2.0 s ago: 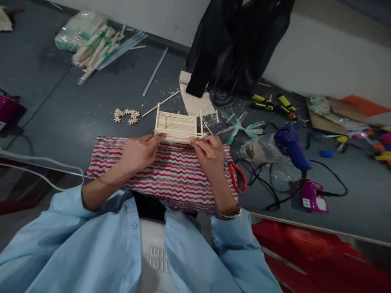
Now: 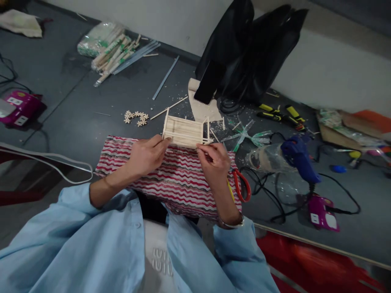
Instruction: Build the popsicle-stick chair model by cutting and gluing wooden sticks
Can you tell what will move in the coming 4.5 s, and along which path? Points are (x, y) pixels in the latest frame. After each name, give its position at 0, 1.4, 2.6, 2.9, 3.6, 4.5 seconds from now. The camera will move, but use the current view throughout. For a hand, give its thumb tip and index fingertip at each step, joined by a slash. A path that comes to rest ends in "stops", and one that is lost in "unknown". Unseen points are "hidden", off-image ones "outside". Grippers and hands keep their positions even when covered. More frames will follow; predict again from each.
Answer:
scissors with red and yellow handles: (238, 181) (238, 181) (238, 181) (238, 181) (238, 181) (228, 174)
left hand: (165, 147)/(171, 140) (188, 164)/(191, 163) (193, 168)/(191, 168) (194, 169)/(190, 170) (195, 169)/(188, 172) (193, 167)/(188, 166)
right hand: (199, 148)/(195, 145) (190, 163)/(185, 162) (192, 160)/(190, 159) (190, 159)/(189, 160) (189, 157)/(187, 160) (225, 179)/(233, 165)

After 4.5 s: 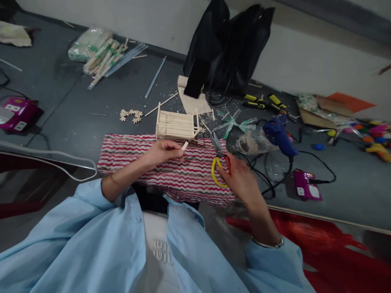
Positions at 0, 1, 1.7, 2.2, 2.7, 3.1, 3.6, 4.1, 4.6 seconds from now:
scissors with red and yellow handles: (220, 158) (211, 167) (204, 165) (202, 165) (202, 166) (201, 167) stops
short wooden stick piece: (184, 146) (184, 148) (185, 151) (183, 155) (183, 155) hidden hidden hidden hidden
short wooden stick piece: (186, 146) (186, 149) (186, 153) (185, 156) (185, 157) hidden hidden hidden hidden
left hand: (187, 153)/(184, 155) (186, 155)/(183, 156) (187, 157)/(184, 159) (187, 158)/(184, 161) (189, 160)/(185, 160) (188, 162)/(183, 163) stops
right hand: (219, 164)/(225, 152) (209, 174)/(203, 154) (196, 167)/(196, 158) (196, 167)/(194, 157) (195, 168)/(194, 156) (194, 169)/(192, 156) (201, 169)/(194, 162) (202, 168)/(194, 160) (200, 167)/(191, 154)

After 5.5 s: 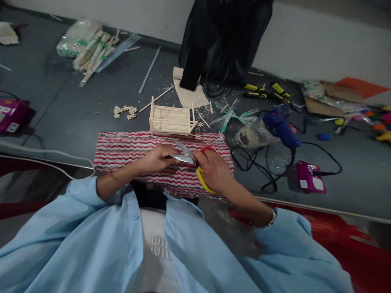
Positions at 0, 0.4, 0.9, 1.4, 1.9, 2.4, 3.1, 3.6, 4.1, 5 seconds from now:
scissors with red and yellow handles: (197, 162) (196, 162) (197, 162) (211, 164) (202, 165) (201, 163) stops
left hand: (180, 161)/(178, 165) (181, 159)/(181, 161) (182, 158)/(182, 161) (184, 154)/(180, 160) (185, 159)/(184, 159) (185, 158)/(183, 157) (185, 157)/(184, 156) (184, 156)/(184, 155) (185, 157)/(184, 156) (185, 158)/(186, 158)
right hand: (200, 164)/(193, 152) (200, 163)/(190, 146) (201, 163)/(194, 155) (205, 162)/(202, 158) (197, 166)/(192, 157) (198, 165)/(192, 154) (197, 164)/(192, 154) (198, 164)/(193, 153) (199, 164)/(193, 153) (203, 164)/(193, 156)

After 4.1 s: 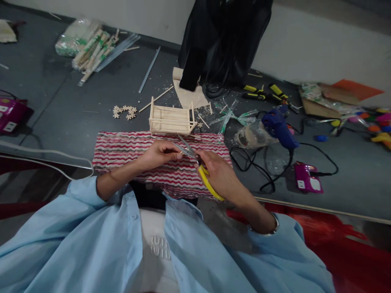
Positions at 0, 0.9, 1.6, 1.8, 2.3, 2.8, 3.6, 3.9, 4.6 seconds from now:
left hand: (184, 157)/(183, 156) (184, 159)/(185, 158) (184, 158)/(183, 160) (185, 160)/(185, 159) (183, 160)/(186, 159) (183, 159)/(183, 161) (180, 160)/(185, 162) (180, 161)/(187, 163) (182, 158)/(181, 161)
right hand: (198, 164)/(192, 153) (202, 164)/(193, 156) (203, 164)/(195, 158) (201, 165)/(193, 155) (201, 165)/(193, 157) (202, 167)/(194, 157) (198, 166)/(191, 155) (200, 167)/(193, 158) (202, 166)/(197, 161)

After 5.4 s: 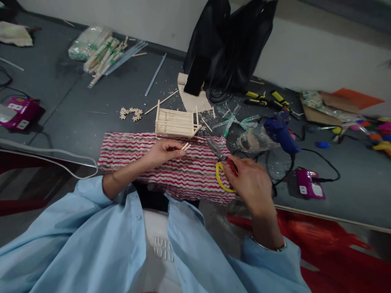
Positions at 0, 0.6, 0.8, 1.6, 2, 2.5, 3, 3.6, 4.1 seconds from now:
short wooden stick piece: (185, 146) (177, 149) (173, 146) hidden hidden hidden hidden hidden hidden
short wooden stick piece: (187, 147) (178, 153) (175, 150) hidden hidden hidden hidden hidden hidden
left hand: (189, 153)/(185, 155) (175, 150)/(174, 153) (172, 147)/(170, 151) (159, 137)/(167, 134) (163, 135)/(170, 130) stops
right hand: (226, 164)/(227, 154) (180, 149)/(180, 149) (178, 151)/(174, 150) (192, 135)/(189, 133) stops

